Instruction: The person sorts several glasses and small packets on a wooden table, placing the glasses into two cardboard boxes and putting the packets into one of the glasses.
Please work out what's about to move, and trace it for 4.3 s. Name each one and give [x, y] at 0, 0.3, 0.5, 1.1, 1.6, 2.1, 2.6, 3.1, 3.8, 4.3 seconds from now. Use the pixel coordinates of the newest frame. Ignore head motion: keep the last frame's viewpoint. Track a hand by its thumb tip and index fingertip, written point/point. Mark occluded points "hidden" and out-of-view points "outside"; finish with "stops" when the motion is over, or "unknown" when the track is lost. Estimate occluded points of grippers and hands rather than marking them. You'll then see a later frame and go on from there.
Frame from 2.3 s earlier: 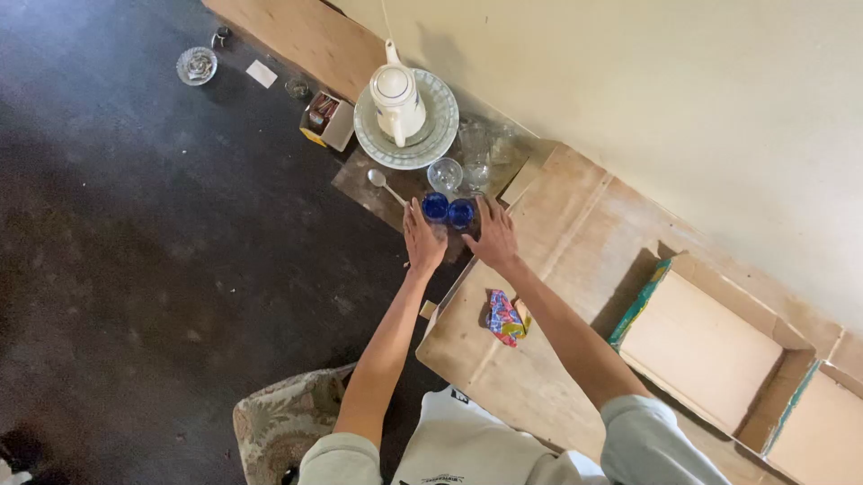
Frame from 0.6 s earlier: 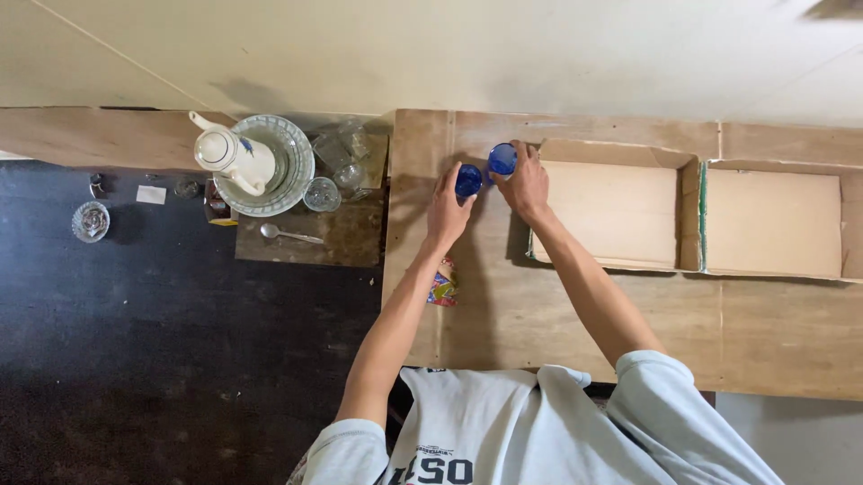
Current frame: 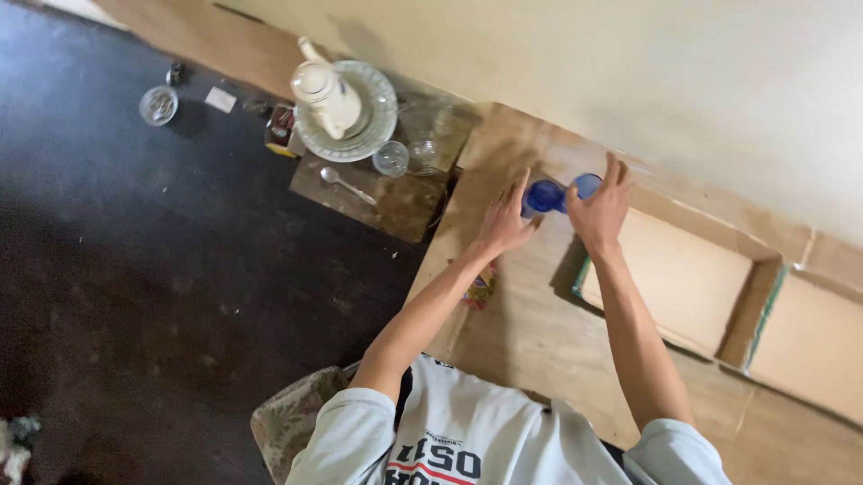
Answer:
clear footed glass mug: [391, 159] [391, 159] [391, 159] [385, 155] [390, 159] [387, 183] [479, 201] [526, 221] [518, 217] [513, 225]
clear footed glass mug: [422, 152] [422, 152] [422, 152] [423, 149] [427, 151] [412, 153] [523, 217] [569, 224] [557, 226] [561, 232]
left hand: [541, 221]/[529, 170] [422, 156]/[403, 135] [398, 144]/[368, 120] [395, 162]/[358, 133] [398, 162]/[366, 136] [401, 191]/[367, 159] [498, 221]/[479, 173] [533, 245]/[531, 197] [531, 239]/[516, 186] [433, 150]/[405, 127]
right hand: [574, 191]/[607, 153] [453, 140]/[465, 100] [426, 128]/[428, 108] [405, 144]/[416, 159] [409, 142]/[424, 156] [395, 153]/[433, 131] [508, 235]/[548, 197] [558, 242]/[602, 208] [544, 244]/[588, 205] [506, 142]/[521, 98]

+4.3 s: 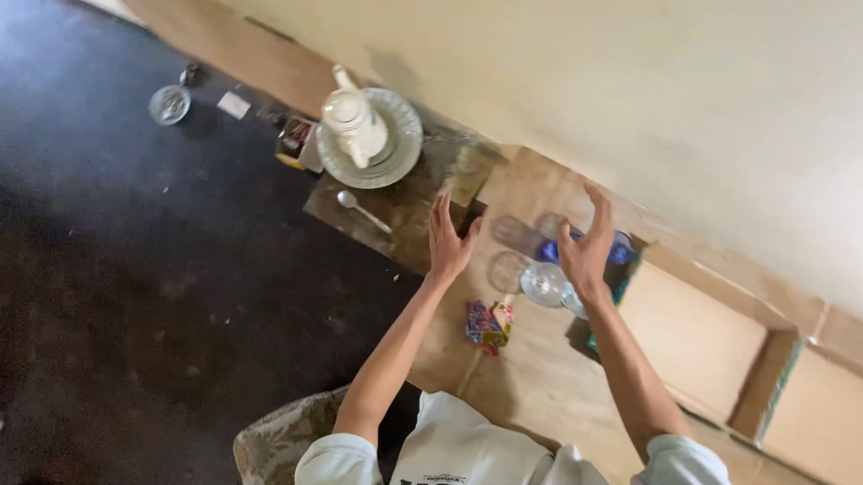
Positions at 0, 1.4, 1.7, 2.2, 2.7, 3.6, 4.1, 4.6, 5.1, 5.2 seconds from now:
clear ribbed tumbler: [438, 151] [440, 168] [483, 181] [576, 228] [625, 246] [839, 421] outside outside outside outside
clear ribbed tumbler: [464, 156] [471, 154] [525, 173] [632, 229] [703, 253] outside outside outside outside outside
left hand: [481, 220]/[451, 192] [460, 173]/[429, 174] [497, 198]/[459, 175] [577, 252]/[568, 208] [619, 270]/[621, 224] [830, 442]/[846, 395] outside/[846, 463] outside/[819, 484] outside outside
right hand: [562, 223]/[584, 184] [463, 165]/[484, 147] [511, 191]/[538, 153] [617, 244]/[653, 218] [677, 268]/[734, 239] outside outside outside outside outside

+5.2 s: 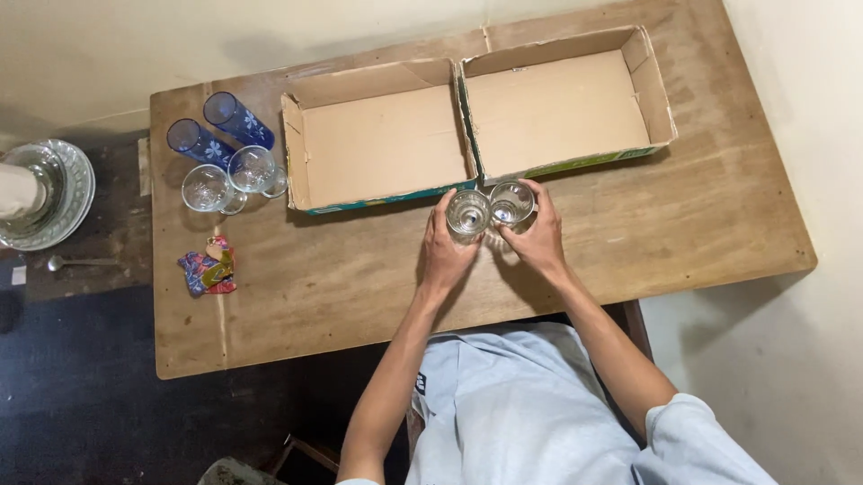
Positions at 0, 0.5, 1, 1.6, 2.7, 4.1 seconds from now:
clear ribbed tumbler: [468, 214] [472, 207] [482, 210] [464, 204] hidden [466, 244]
clear ribbed tumbler: [511, 203] [515, 194] [528, 198] [513, 194] [415, 222] [555, 258]
colorful patterned cloth: [208, 268] [208, 268] [208, 268] [208, 268] [208, 268] [538, 263]
left hand: [483, 237]/[454, 190] [483, 227]/[459, 179] [493, 228]/[473, 179] [483, 224]/[458, 178] [313, 264]/[273, 255] [552, 280]/[523, 228]
right hand: [500, 226]/[521, 181] [499, 214]/[524, 171] [507, 219]/[532, 179] [492, 218]/[519, 175] [390, 239]/[417, 197] [557, 266]/[566, 216]

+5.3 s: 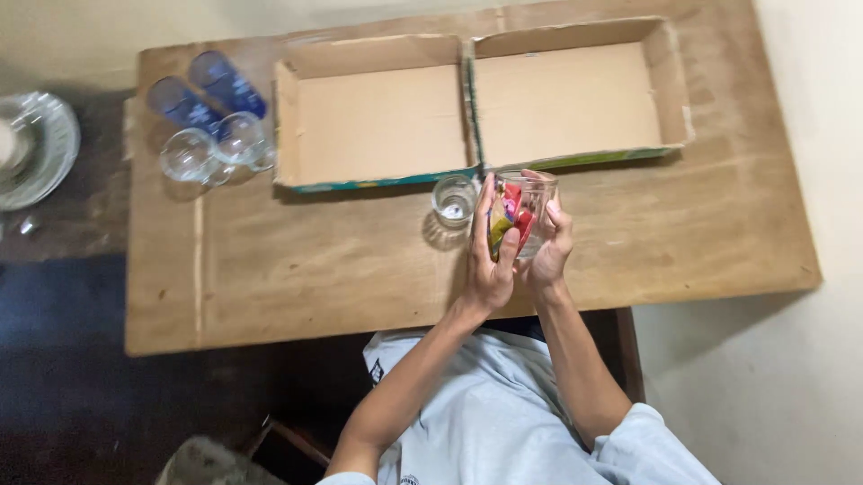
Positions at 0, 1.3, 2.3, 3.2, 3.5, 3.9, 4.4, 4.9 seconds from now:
clear ribbed tumbler: [530, 210] [533, 214] [525, 218] [516, 225] [531, 252] [540, 222] [521, 243] [541, 216]
colorful patterned cloth: [507, 217] [517, 224] [504, 221] [499, 241] [512, 210] [533, 256] [499, 207] [530, 258]
left hand: [517, 230]/[496, 181] [542, 246]/[506, 199] [521, 227]/[487, 176] [513, 243]/[483, 198] [513, 213]/[502, 166] [539, 262]/[511, 211] [503, 208]/[483, 161] [540, 264]/[509, 214]
right hand: [550, 207]/[533, 166] [551, 196]/[533, 173] [538, 201]/[517, 195] [531, 206]/[512, 188] [546, 239]/[521, 224] [566, 206]/[544, 183] [548, 218]/[513, 214] [562, 202]/[536, 203]

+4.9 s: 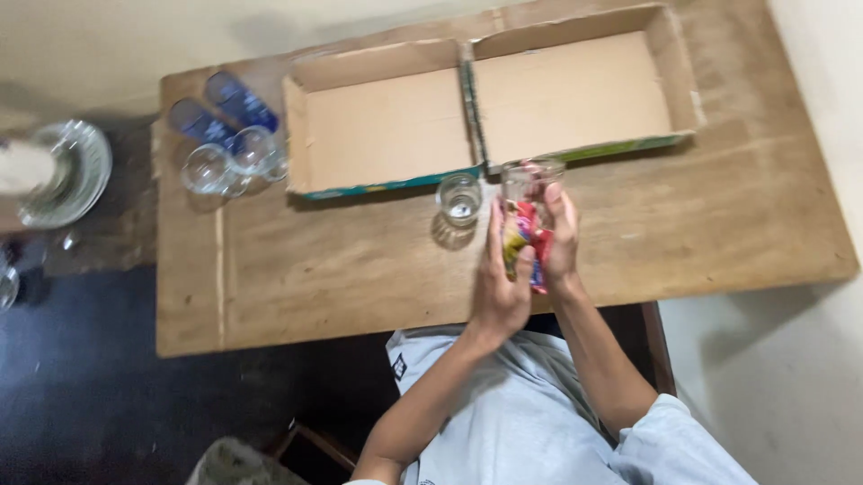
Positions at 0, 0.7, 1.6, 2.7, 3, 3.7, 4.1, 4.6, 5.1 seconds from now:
clear ribbed tumbler: [534, 199] [519, 230] [516, 226] [511, 219] [521, 209] [524, 228] [529, 203] [510, 223] [529, 204]
colorful patterned cloth: [525, 241] [490, 197] [486, 189] [486, 188] [516, 227] [498, 198] [514, 220] [480, 184] [519, 231]
left hand: [536, 247]/[503, 200] [485, 196]/[475, 150] [491, 187]/[479, 145] [488, 188]/[469, 148] [520, 233]/[492, 188] [495, 193]/[485, 152] [531, 237]/[487, 181] [476, 184]/[452, 147] [526, 249]/[492, 207]
right hand: [553, 182]/[528, 187] [529, 214]/[512, 189] [540, 200]/[505, 198] [538, 190]/[501, 178] [542, 194]/[517, 197] [540, 197]/[507, 201] [550, 193]/[522, 203] [524, 196]/[502, 177] [551, 184]/[528, 169]

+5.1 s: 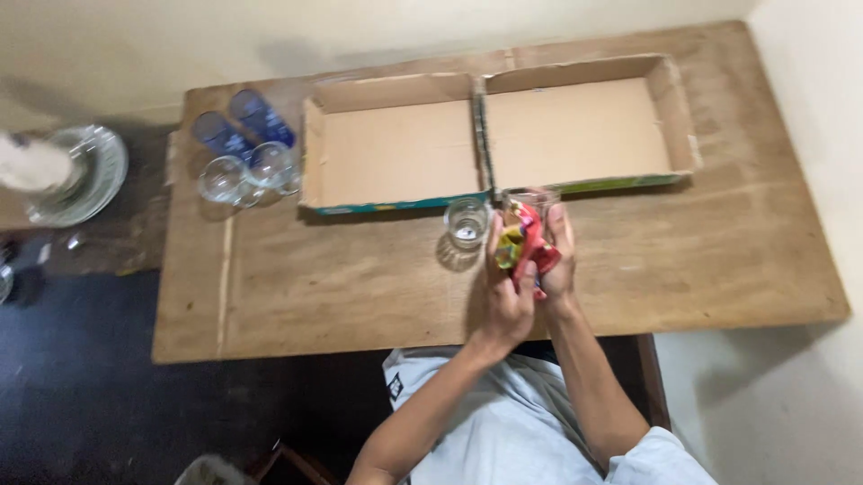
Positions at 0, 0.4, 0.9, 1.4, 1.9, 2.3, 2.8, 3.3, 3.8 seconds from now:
clear ribbed tumbler: [533, 222] [516, 238] [537, 218] [513, 236] [531, 217] [515, 238] [528, 231] [517, 230] [534, 231]
colorful patterned cloth: [523, 245] [486, 201] [519, 243] [481, 199] [514, 249] [484, 210] [507, 224] [491, 216] [508, 226]
left hand: [529, 263]/[499, 222] [502, 206]/[509, 207] [518, 254]/[498, 213] [484, 211]/[501, 196] [517, 265]/[502, 224] [485, 214]/[501, 217] [517, 229]/[533, 257] [492, 218]/[467, 178] [507, 234]/[493, 192]
right hand: [554, 204]/[533, 190] [526, 221]/[508, 208] [551, 203]/[532, 194] [534, 200]/[506, 216] [548, 205]/[523, 209] [524, 227]/[509, 232] [542, 216]/[527, 219] [530, 207]/[512, 202] [548, 222]/[532, 219]

